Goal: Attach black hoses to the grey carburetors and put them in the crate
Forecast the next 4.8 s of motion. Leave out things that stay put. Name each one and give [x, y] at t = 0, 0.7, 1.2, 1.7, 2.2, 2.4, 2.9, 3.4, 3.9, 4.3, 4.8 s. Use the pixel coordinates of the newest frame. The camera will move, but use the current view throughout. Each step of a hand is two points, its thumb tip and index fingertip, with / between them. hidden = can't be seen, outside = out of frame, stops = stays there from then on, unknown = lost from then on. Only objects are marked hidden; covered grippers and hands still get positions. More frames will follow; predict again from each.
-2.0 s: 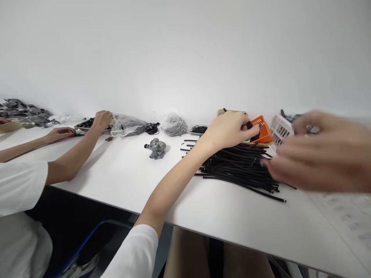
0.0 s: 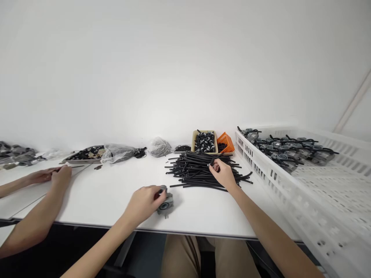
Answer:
grey carburetor: [164, 201] [203, 181] [202, 183] stops
black cap with short curved hose: [215, 166] [210, 168] [209, 170] [209, 172] stops
left hand: [165, 191]/[160, 201] [206, 194]/[205, 174] [208, 190]/[205, 174] stops
right hand: [211, 167]/[213, 168] [210, 170]/[208, 168] [209, 173]/[204, 168] [208, 175]/[204, 171] [207, 176]/[205, 172] [207, 177]/[206, 172] [206, 176]/[204, 175] [207, 181]/[201, 172] [208, 178]/[206, 172] [206, 178]/[205, 175] [205, 181]/[201, 174]

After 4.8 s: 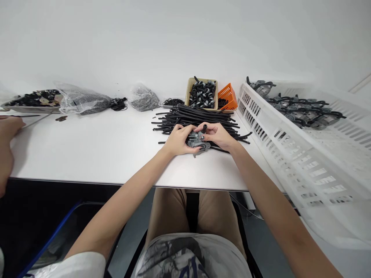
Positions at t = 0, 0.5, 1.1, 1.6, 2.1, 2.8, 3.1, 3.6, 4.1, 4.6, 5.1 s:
right hand: [201, 138]/[196, 131] [204, 135]/[199, 126] [201, 135]/[197, 130] [202, 137]/[197, 128] [203, 136]/[196, 132] [201, 136]/[197, 132] [199, 136]/[197, 133] [203, 128]/[205, 129] [199, 129]/[205, 127] [201, 130]/[198, 127] [199, 131]/[198, 126]

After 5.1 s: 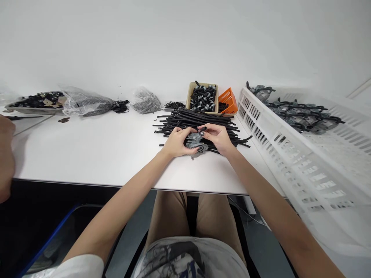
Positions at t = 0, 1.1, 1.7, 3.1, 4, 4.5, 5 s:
grey carburetor: [196, 144] [201, 140] [174, 123] [170, 122] [174, 124] [175, 123] [179, 126]
black cap with short curved hose: [202, 131] [206, 125] [164, 100] [158, 100] [166, 100] [167, 100] [172, 103]
long black hose: hidden hidden hidden [233, 108] [220, 119] [219, 122] [214, 130]
left hand: [198, 149]/[197, 134] [201, 145]/[202, 125] [164, 112]/[178, 115] [161, 112]/[171, 114] [172, 116]/[168, 114] [173, 117]/[169, 114] [177, 120]/[172, 116]
right hand: [200, 133]/[198, 129] [205, 131]/[202, 128] [201, 129]/[201, 133] [229, 113]/[241, 103] [235, 112]/[238, 110] [206, 122]/[207, 120] [192, 134]/[193, 136]

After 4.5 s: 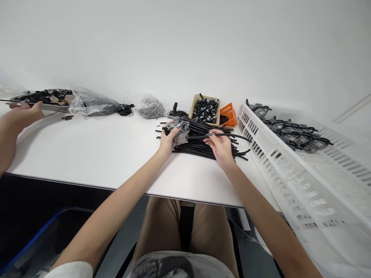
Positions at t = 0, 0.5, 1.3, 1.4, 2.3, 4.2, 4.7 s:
grey carburetor: [180, 132] [183, 134] [181, 137] [181, 136] [189, 144] [191, 146] [182, 135]
black cap with short curved hose: [175, 110] [179, 113] [180, 116] [178, 115] [192, 123] [196, 125] [187, 117]
long black hose: [222, 135] [217, 142] [224, 158] [222, 157] [210, 134] [186, 137] [189, 139]
left hand: [179, 126]/[174, 122] [183, 129]/[178, 125] [186, 133]/[177, 127] [184, 132]/[176, 127] [183, 131]/[190, 133] [185, 134]/[196, 141] [185, 132]/[179, 126]
right hand: [210, 133]/[210, 132] [196, 143]/[196, 145] [191, 148]/[193, 150] [191, 148]/[193, 151] [195, 147]/[201, 137] [201, 146]/[201, 133] [204, 139]/[203, 140]

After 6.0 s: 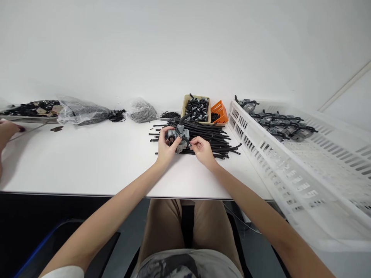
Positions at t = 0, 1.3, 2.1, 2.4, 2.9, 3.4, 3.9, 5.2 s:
grey carburetor: [179, 138] [183, 140] [188, 155] [189, 154] [186, 146] [201, 131] outside [299, 131]
black cap with short curved hose: [183, 120] [185, 122] [197, 137] [197, 135] [189, 125] [202, 114] hidden hidden
long black hose: [188, 144] hidden [185, 162] [185, 161] [187, 152] hidden hidden hidden
left hand: [180, 135]/[174, 129] [181, 134]/[177, 129] [185, 140]/[196, 145] [184, 139]/[196, 144] [180, 133]/[183, 132] [183, 138]/[181, 124] [191, 150]/[196, 139] [195, 152]/[199, 148]
right hand: [188, 144]/[191, 145] [190, 143]/[192, 132] [196, 138]/[195, 139] [196, 137]/[194, 137] [190, 143]/[194, 126] [198, 143]/[209, 124] unknown

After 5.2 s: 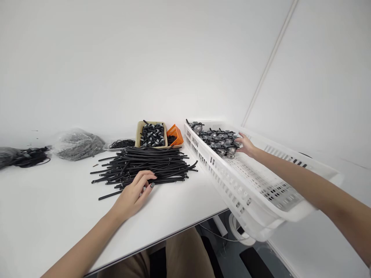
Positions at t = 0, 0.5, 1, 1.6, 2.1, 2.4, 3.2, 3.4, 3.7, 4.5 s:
small black hose fitting: hidden hidden hidden hidden [151, 136] [156, 143] [149, 184] [148, 185] stops
left hand: [150, 185]/[155, 180] [155, 185]/[159, 180] [145, 183]/[150, 179] [142, 184]/[148, 182] [139, 184]/[145, 183] [138, 182]/[143, 180] [149, 190]/[148, 187] [149, 189]/[147, 187] [150, 189]/[148, 187] [147, 192]/[147, 189]
right hand: [235, 140]/[239, 132] [232, 137]/[235, 131] [233, 134]/[235, 133] [170, 139]/[165, 138] [149, 136]/[150, 136] [151, 143]/[155, 142] [151, 190]/[152, 188] [151, 189]/[151, 187] [150, 189]/[151, 187] [150, 192]/[150, 188]

